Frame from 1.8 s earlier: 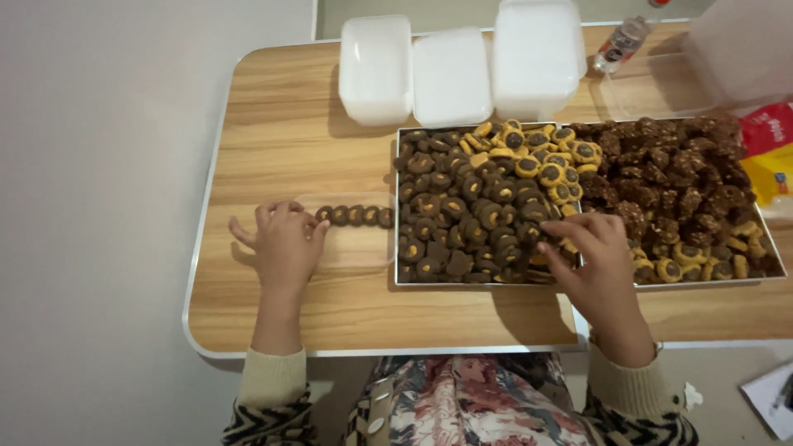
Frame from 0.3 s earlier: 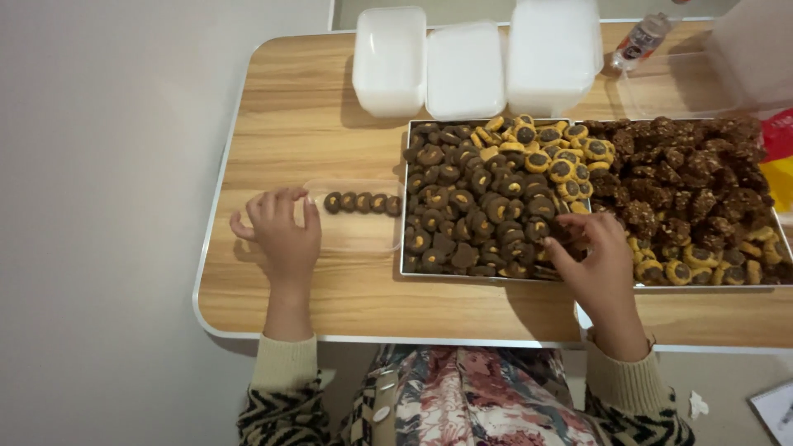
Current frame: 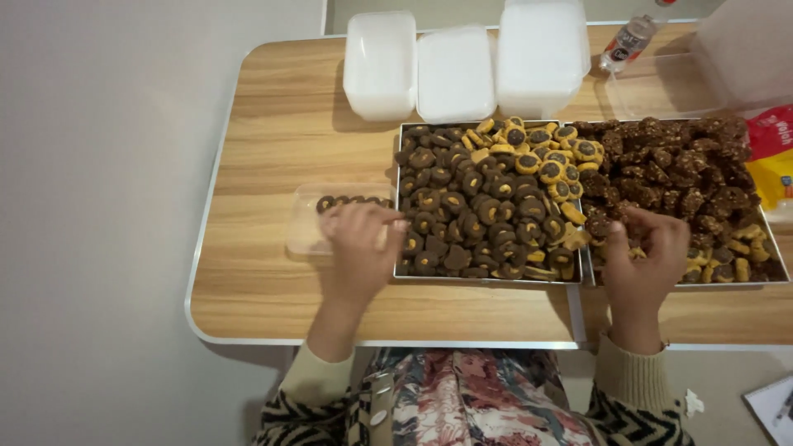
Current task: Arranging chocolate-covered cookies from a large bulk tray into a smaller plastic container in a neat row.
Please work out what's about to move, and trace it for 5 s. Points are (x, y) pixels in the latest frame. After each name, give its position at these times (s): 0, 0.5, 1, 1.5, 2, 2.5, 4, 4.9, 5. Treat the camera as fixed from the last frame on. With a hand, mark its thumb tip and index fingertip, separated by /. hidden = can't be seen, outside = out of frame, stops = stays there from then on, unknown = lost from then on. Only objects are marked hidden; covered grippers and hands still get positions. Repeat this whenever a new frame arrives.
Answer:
left hand: (404, 225)/(401, 216) (497, 217)/(498, 203) (519, 212)/(534, 206) (529, 211)/(536, 207) (547, 247)/(561, 233) (558, 242)/(558, 242) (553, 197)/(563, 187) (493, 190)/(495, 178) (492, 191)/(496, 176)
right hand: (619, 222)/(629, 213) (646, 233)/(648, 224) (640, 237)/(640, 229) stops

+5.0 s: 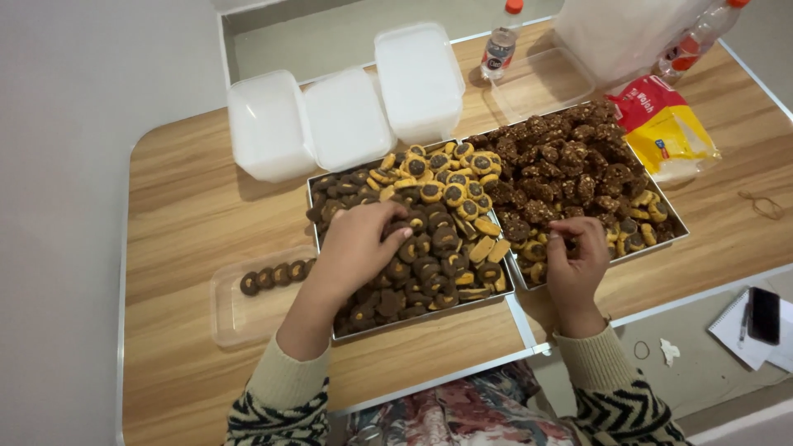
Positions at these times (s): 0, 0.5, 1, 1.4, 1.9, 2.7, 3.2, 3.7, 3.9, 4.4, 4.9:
round chocolate cookie with nut: (415, 224) (403, 233) (405, 234) (381, 226) (223, 250) (232, 285) (235, 276) stops
left hand: (406, 233)/(408, 216) (389, 251)/(409, 221) (395, 251)/(411, 224) (379, 246)/(386, 211) (230, 264)/(224, 239) (239, 299)/(236, 278) (232, 298)/(223, 255) (235, 289)/(229, 257) (232, 288)/(230, 256) (226, 277)/(228, 263) (242, 280)/(240, 281)

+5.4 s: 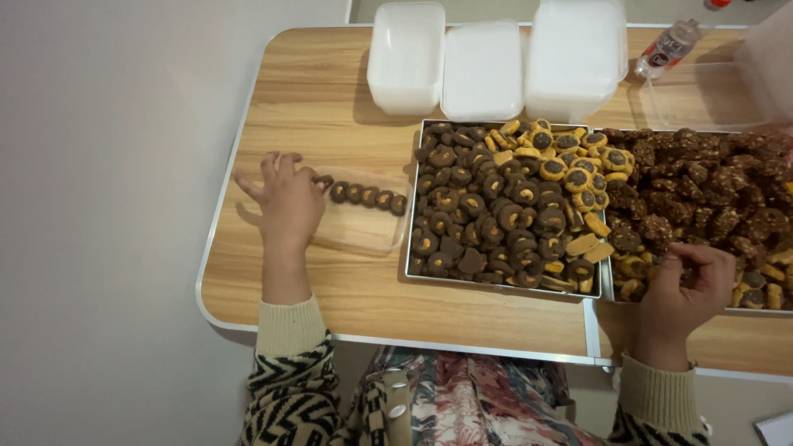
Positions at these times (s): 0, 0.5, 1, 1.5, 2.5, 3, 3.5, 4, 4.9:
left hand: (319, 186)/(318, 188) (319, 184)/(320, 190) (323, 185)/(321, 190) (313, 192)/(316, 156) (320, 194)/(311, 186) (323, 191)/(320, 186) (321, 181)/(308, 168) (327, 186)/(318, 168) (328, 188)/(319, 173)

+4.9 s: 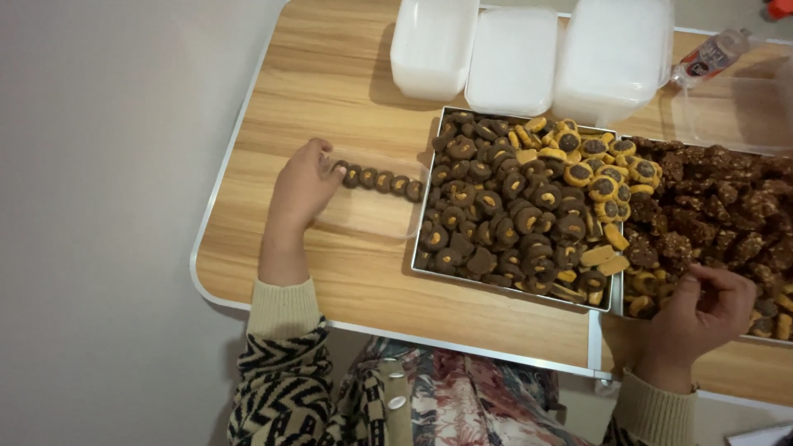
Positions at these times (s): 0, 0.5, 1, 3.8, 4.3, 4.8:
clear shallow plastic container: (369, 195) (368, 196) (362, 202) (355, 179) (343, 181) (337, 190)
round chocolate cookie with nut: (339, 171) (341, 174) hidden (315, 164) stops
left hand: (340, 169)/(331, 153) (349, 172)/(339, 146) (380, 199)/(375, 192) (299, 153)/(288, 132) (311, 166)/(293, 143) (448, 176)/(470, 153)
right hand: (703, 271)/(691, 272) (706, 273)/(691, 276) (738, 296)/(723, 298) unknown

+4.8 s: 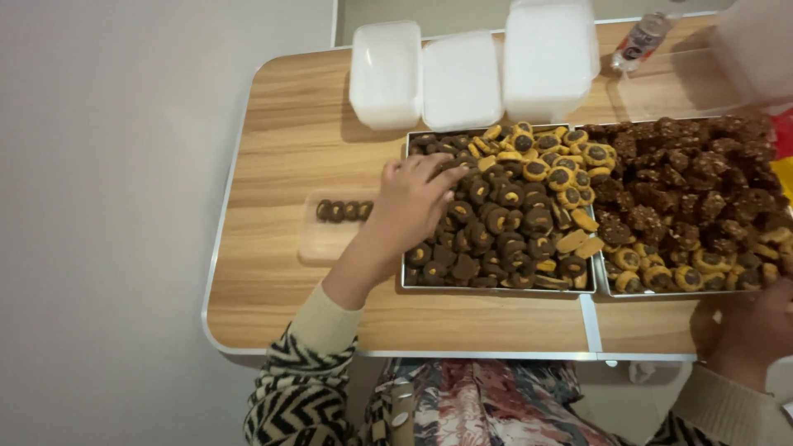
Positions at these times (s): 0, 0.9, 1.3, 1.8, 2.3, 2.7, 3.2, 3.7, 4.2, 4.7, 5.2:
round chocolate cookie with nut: (511, 196) (511, 196) (508, 200) (506, 196) (359, 196) (370, 232) (384, 240) (384, 238) (387, 230) (387, 230) (394, 226)
left hand: (446, 195)/(462, 171) (453, 191)/(478, 165) (507, 204)/(513, 184) (505, 207)/(511, 191) (357, 198)/(357, 195) (371, 224)/(371, 221) (383, 231)/(385, 233) (386, 243)/(382, 238) (385, 230)/(381, 233) (383, 221)/(382, 227) (469, 222)/(467, 211)
right hand: (792, 278)/(778, 282) (786, 280)/(776, 274) (787, 280)/(778, 275) (785, 278)/(779, 273) (785, 280)/(782, 269) (785, 275)/(778, 266) (787, 284)/(786, 271) (784, 279)/(781, 272) (786, 278)/(782, 271) (775, 282)/(776, 272) (574, 211)/(574, 200)

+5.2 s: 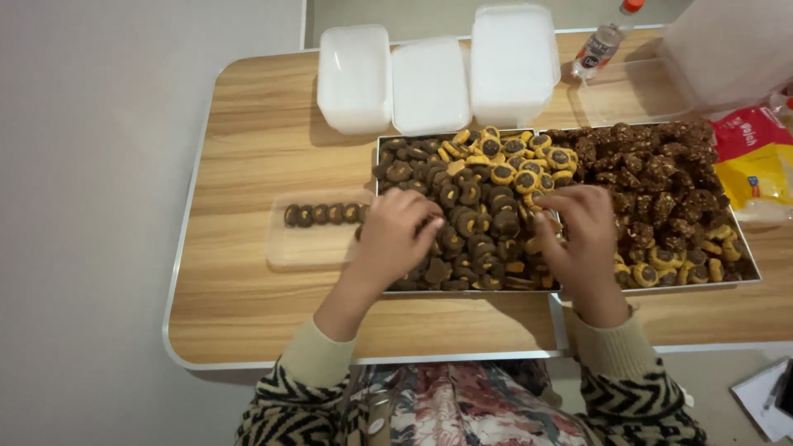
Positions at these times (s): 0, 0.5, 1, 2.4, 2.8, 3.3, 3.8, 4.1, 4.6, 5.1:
left hand: (441, 226)/(438, 216) (454, 256)/(453, 226) (451, 246)/(450, 218) (459, 253)/(456, 217) (462, 253)/(452, 216) (461, 240)/(452, 213) (460, 245)/(453, 209) (462, 245)/(451, 210) (464, 244)/(449, 213) (420, 234)/(405, 203)

